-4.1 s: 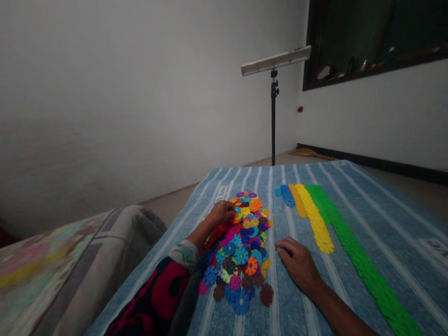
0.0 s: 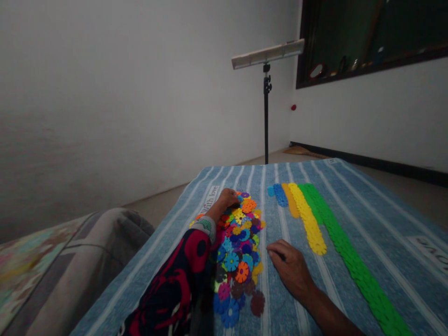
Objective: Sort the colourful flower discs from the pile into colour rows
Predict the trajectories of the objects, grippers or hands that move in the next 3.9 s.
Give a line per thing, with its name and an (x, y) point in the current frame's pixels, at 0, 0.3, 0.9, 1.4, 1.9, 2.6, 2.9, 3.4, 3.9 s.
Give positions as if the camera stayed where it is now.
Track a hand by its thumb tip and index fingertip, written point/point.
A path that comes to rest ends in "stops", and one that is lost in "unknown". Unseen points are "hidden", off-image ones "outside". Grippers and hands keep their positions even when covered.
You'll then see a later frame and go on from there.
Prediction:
light blue flower disc: hidden (246, 193) (270, 189) stops

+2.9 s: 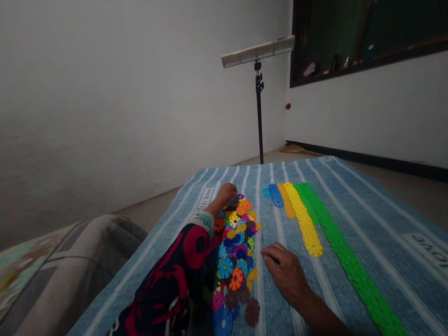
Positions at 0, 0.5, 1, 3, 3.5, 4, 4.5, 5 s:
light blue flower disc: hidden hidden (232, 201) (267, 194) stops
left hand: (236, 197)/(237, 194) (224, 203)/(225, 202) (232, 204)/(232, 203) (265, 199)/(265, 197) (262, 199)/(265, 195) (260, 192)/(257, 190) (227, 196)/(225, 196) (229, 209)/(228, 207)

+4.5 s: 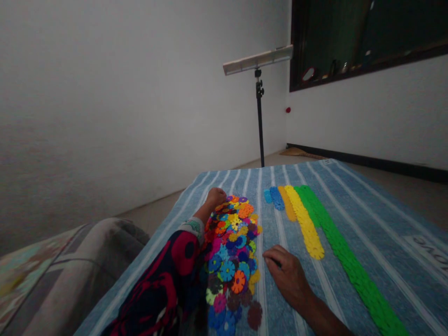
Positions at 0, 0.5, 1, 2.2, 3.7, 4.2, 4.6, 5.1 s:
left hand: (229, 199)/(227, 199) (231, 212)/(230, 209) (233, 213)/(230, 210) (235, 205)/(237, 203) (234, 203)/(238, 200) (202, 235)/(206, 236) (176, 250)/(180, 248) (179, 274)/(182, 274)
right hand: (269, 258)/(260, 263) (268, 258)/(261, 264) (268, 258)/(261, 264) (268, 259)/(261, 263) (269, 259)/(261, 264) (269, 262)/(264, 266) (270, 265)/(266, 267) (271, 267)/(267, 269)

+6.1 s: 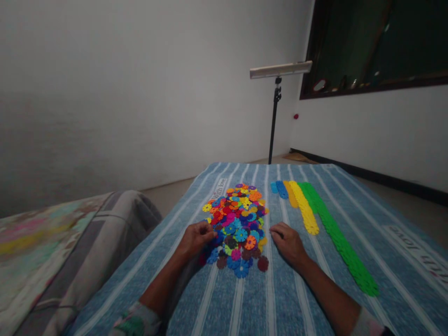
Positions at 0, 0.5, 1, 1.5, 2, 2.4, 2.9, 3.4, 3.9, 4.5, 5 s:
blue flower disc: (214, 235) (274, 200) (283, 194) stops
blue flower disc: hidden (191, 236) (191, 236) (191, 236) (191, 236) (191, 236) (193, 236) (195, 237) (196, 238) (242, 228) (259, 220)
left hand: (218, 234)/(210, 238) (270, 199)/(271, 200) (279, 193)/(281, 194) (277, 194)/(279, 193) (281, 199)/(280, 195) (279, 198)/(278, 195) (226, 213)/(226, 214) (203, 226)/(203, 225) (203, 231)/(197, 228) (240, 231)/(239, 236) (238, 225)/(238, 231)
right hand: (274, 232)/(268, 235) (277, 225)/(271, 226) (276, 224)/(270, 225) (276, 225)/(270, 225) (275, 225)/(268, 226) (275, 226)/(269, 228) (276, 229)/(271, 230) (276, 232)/(273, 232) (277, 233)/(275, 233) (261, 234)/(254, 230) (268, 219)/(261, 220)

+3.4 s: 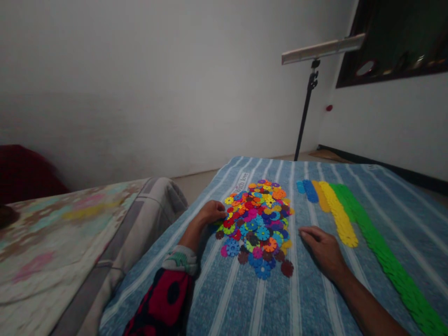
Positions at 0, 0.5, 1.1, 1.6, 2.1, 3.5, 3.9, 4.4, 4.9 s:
blue flower disc: (218, 225) (219, 226) (267, 224) (285, 218) (312, 194) (308, 199) (308, 199) (308, 199) hidden
blue flower disc: hidden hidden hidden hidden hidden (257, 237) (257, 236) (259, 223) (304, 193)
left hand: (225, 215)/(225, 215) (225, 221)/(220, 217) (263, 226)/(261, 232) (261, 220)/(261, 226) (220, 199)/(221, 203) (224, 205)/(226, 209) stops
right hand: (302, 233)/(298, 233) (303, 235)/(300, 234) (286, 233)/(278, 227) (294, 217)/(286, 217) (316, 193)/(312, 196) (281, 218)/(281, 222) (254, 228)/(261, 228) (256, 226)/(261, 222) (307, 194)/(310, 200)

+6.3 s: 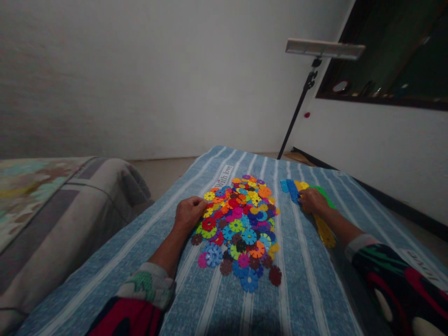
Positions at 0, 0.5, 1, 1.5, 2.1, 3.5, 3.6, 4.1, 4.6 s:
blue flower disc: (214, 255) (214, 255) (214, 261) (230, 241) (298, 200) (294, 207) (294, 207) (294, 207) hidden
blue flower disc: hidden hidden hidden (212, 254) (212, 254) (212, 254) (212, 253) (214, 252) (297, 201)
right hand: (299, 199)/(297, 197) (267, 212)/(266, 217) (214, 274)/(213, 255) (234, 241)/(234, 247) (300, 198)/(299, 202) (229, 242)/(230, 245) (215, 257)/(215, 253) (211, 253)/(215, 253) (296, 197)/(295, 200)

